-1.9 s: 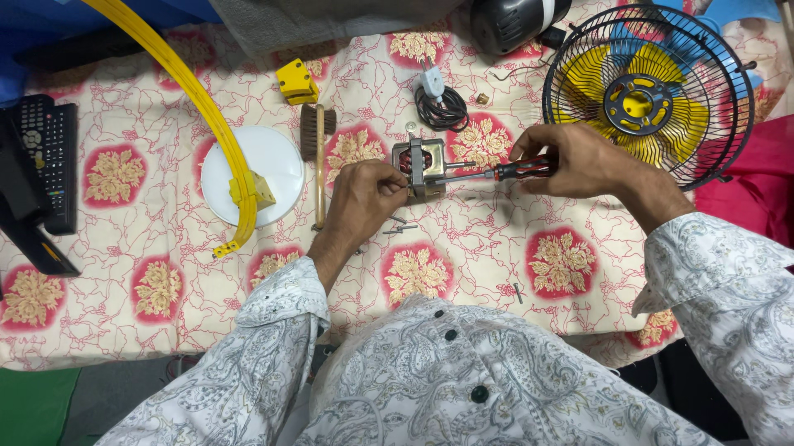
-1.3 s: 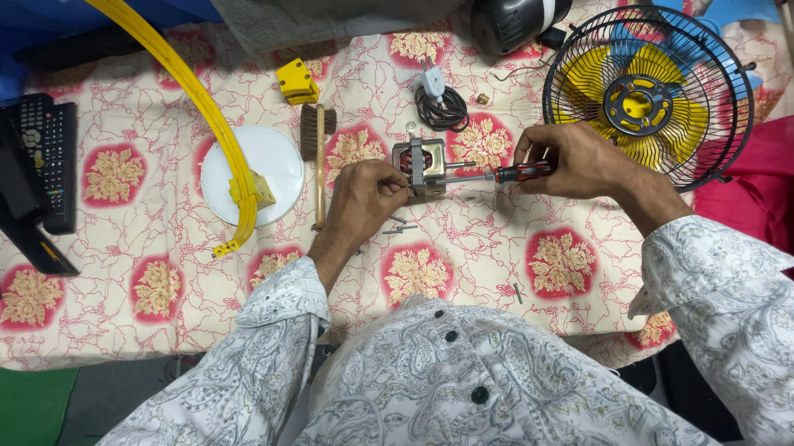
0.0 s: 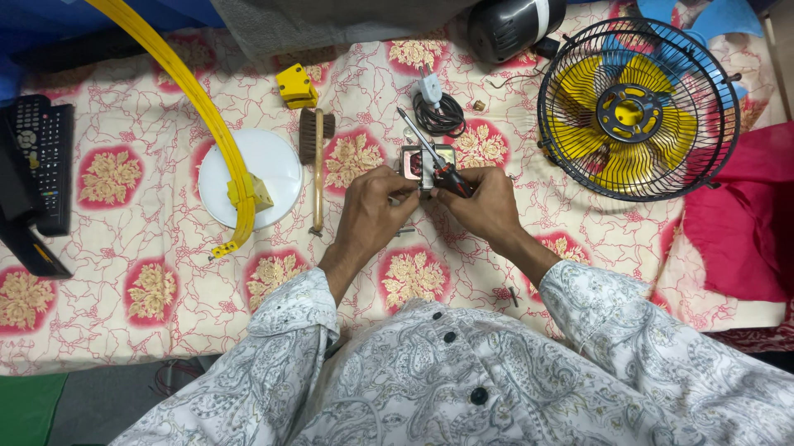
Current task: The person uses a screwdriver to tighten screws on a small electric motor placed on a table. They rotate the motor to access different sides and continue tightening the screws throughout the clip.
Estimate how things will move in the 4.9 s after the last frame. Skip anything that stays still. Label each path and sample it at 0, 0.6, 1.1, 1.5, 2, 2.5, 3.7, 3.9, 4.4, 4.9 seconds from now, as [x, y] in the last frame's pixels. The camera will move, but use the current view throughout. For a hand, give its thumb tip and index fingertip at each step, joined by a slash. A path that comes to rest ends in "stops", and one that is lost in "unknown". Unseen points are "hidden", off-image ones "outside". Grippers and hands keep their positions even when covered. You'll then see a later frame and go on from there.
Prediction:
red and black screwdriver: [437, 160] [432, 159] [431, 160] [431, 160] [430, 161] [431, 163] [496, 192] [494, 191] [496, 186] [498, 185]
right hand: [439, 194]/[443, 189] [437, 196]/[445, 191] [435, 197]/[443, 190] [437, 197]/[443, 191] [435, 197]/[442, 190] [434, 200]/[438, 192] [506, 207]/[506, 190] [503, 206]/[500, 188] [511, 201]/[516, 181] [520, 192]/[519, 177]

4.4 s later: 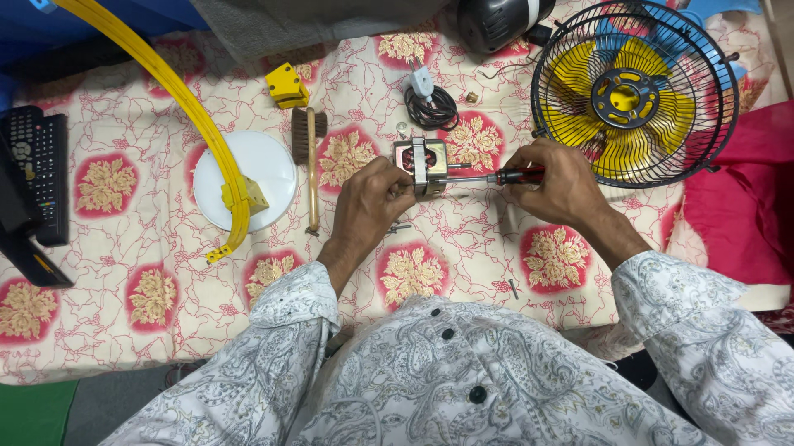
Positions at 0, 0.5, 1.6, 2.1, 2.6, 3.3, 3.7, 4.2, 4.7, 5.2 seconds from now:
right hand: [509, 193]/[514, 172] [518, 183]/[516, 168] [509, 190]/[501, 169] [504, 183]/[502, 166] [502, 187]/[508, 171] [503, 185]/[509, 168] [502, 198]/[506, 170] [501, 190]/[506, 178] stops

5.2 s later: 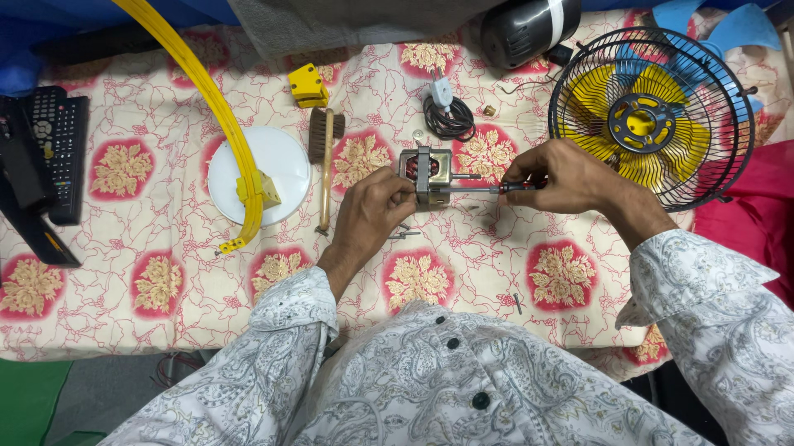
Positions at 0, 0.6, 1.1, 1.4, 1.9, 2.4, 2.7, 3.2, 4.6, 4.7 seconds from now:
red and black screwdriver: [499, 188] [499, 189] [499, 189] [498, 189] [499, 188] [500, 186] [480, 186] stops
small metal electric motor: [424, 177] [424, 178] [425, 178] [425, 178] [424, 178] [425, 178] [430, 175] [435, 177] [429, 189] [432, 193]
left hand: [414, 205]/[409, 192] [411, 201]/[410, 190] [411, 201]/[410, 191] [411, 200]/[410, 190] [411, 200]/[409, 191] [411, 202]/[409, 191] [415, 200]/[410, 188] [423, 213]/[415, 136] [427, 186]/[417, 165] [423, 198]/[415, 179]
right hand: [511, 204]/[512, 195] [507, 203]/[510, 192] [509, 204]/[508, 184] [508, 209]/[507, 182] [506, 201]/[501, 183] [505, 208]/[505, 196] [454, 209]/[461, 202] [446, 212]/[456, 154] [447, 189]/[451, 165] [453, 201]/[453, 166]

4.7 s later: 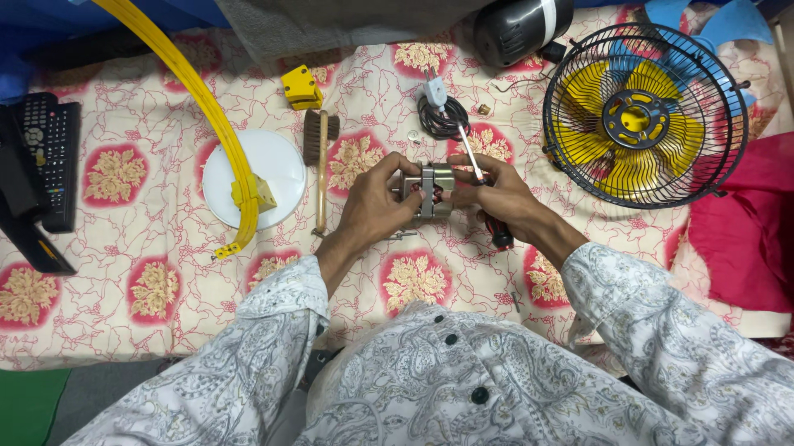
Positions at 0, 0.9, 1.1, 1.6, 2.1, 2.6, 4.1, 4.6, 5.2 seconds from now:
red and black screwdriver: [481, 185] [487, 168] [484, 167] [488, 177] [484, 174] [499, 180] [500, 192] [497, 184] [494, 185]
left hand: [419, 198]/[411, 179] [410, 192]/[402, 155] [400, 177]/[393, 153] [393, 185]/[386, 162] [408, 199]/[401, 170] [410, 211]/[408, 198] [408, 206]/[411, 197] stops
right hand: [449, 200]/[449, 165] [445, 179]/[448, 160] [440, 169]/[446, 161] [450, 178]/[452, 169] [449, 179]/[449, 167] [486, 184]/[474, 166] [482, 203]/[477, 199] [518, 200]/[495, 185] [504, 202]/[490, 183]

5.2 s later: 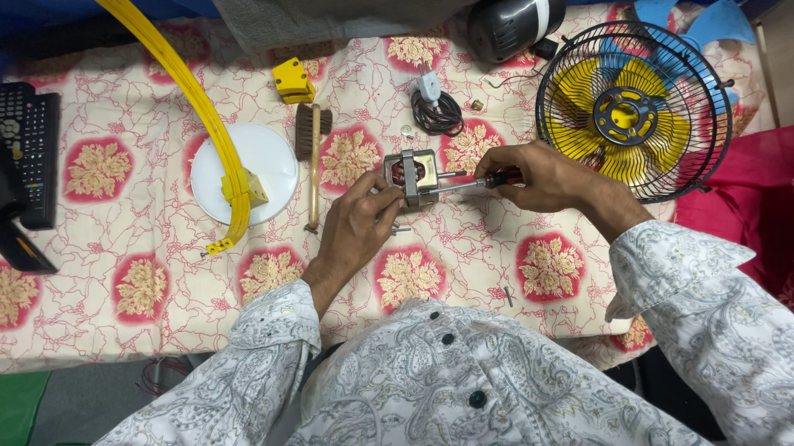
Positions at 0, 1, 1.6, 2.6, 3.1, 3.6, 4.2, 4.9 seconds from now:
red and black screwdriver: [486, 181] [487, 182] [488, 189] [475, 191] [467, 178] [459, 173] [458, 169] [484, 185]
right hand: [495, 197]/[482, 178] [497, 198]/[504, 178] [502, 209]/[498, 191] [452, 215]/[453, 209] [437, 204]/[454, 198] [435, 200]/[451, 192] [435, 199]/[450, 189] [487, 203]/[471, 180]

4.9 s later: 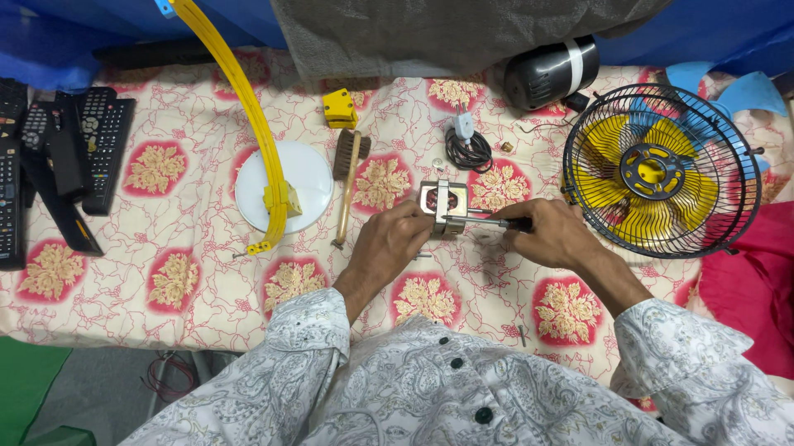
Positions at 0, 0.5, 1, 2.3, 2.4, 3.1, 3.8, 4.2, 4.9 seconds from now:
right hand: [508, 240]/[494, 216] [514, 242]/[508, 225] [508, 244]/[518, 219] [516, 245]/[522, 222] [516, 241]/[521, 223] [513, 240]/[514, 225] [515, 245]/[518, 229] [518, 241]/[524, 229] [516, 243]/[528, 230]

